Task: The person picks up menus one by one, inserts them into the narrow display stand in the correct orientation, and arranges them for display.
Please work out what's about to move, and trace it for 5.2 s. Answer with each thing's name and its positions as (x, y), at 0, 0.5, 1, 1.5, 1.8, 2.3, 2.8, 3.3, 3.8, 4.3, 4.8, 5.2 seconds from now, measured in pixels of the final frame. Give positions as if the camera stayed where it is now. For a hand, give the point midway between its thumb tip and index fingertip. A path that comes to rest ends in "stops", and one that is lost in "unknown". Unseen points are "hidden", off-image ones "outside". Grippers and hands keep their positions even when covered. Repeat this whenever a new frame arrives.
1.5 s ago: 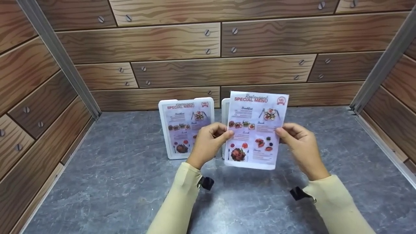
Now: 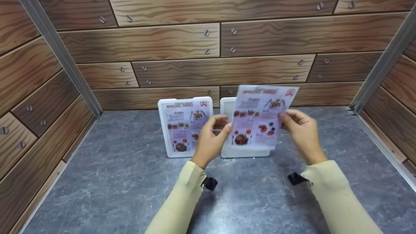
printed special menu sheet: (261, 119) (275, 83) (270, 59) (261, 62) (260, 66) (260, 64) (259, 62) (261, 62) (259, 63) (258, 64) (260, 61) (256, 62)
left hand: (236, 124) (221, 106) (226, 102) (227, 97) (229, 98) (231, 99) (231, 100) (231, 99) (233, 99) (233, 100) (232, 102) (231, 96)
right hand: (282, 116) (298, 77) (295, 54) (285, 57) (284, 60) (283, 58) (283, 57) (285, 57) (283, 59) stops

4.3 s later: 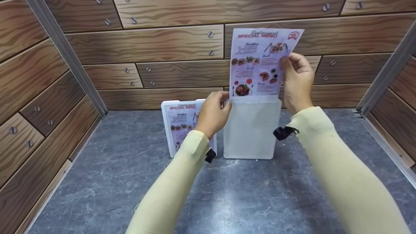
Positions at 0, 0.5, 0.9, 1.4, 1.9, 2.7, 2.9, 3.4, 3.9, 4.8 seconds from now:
printed special menu sheet: (261, 67) (263, 63) (259, 65) (261, 64) (261, 64) (260, 67) (263, 60) (268, 59) (270, 60) (268, 65)
right hand: (285, 61) (287, 59) (285, 61) (285, 61) (286, 62) (279, 68) (283, 65) (288, 62) (290, 62) (289, 69)

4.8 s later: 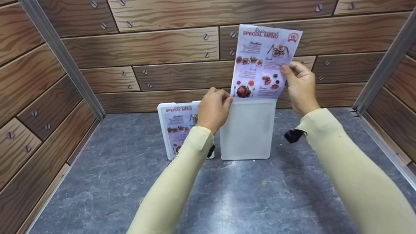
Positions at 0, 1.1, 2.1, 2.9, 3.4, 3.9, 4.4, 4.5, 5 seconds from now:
printed special menu sheet: (263, 66) (255, 71) (249, 84) (246, 96) (246, 101) (247, 105) (246, 115) stops
left hand: (236, 102) (232, 96) (229, 96) (229, 98) (229, 101) (230, 97) (230, 102) (230, 103) (232, 96)
right hand: (283, 69) (275, 71) (271, 80) (271, 88) (274, 90) (273, 92) (274, 98) (273, 99) (274, 94)

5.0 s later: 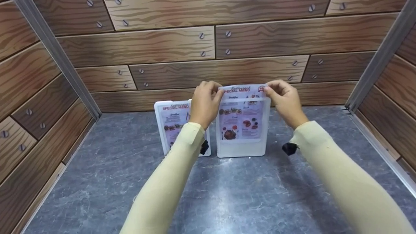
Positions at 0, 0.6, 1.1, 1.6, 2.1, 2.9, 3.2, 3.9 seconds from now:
printed special menu sheet: (241, 114) (242, 122) (243, 123) (242, 125) stops
left hand: (228, 94) (226, 100) (229, 98) (228, 101) (228, 102) (231, 107) (229, 116) unknown
right hand: (268, 92) (267, 98) (269, 94) (268, 100) (268, 100) (268, 102) (272, 106) unknown

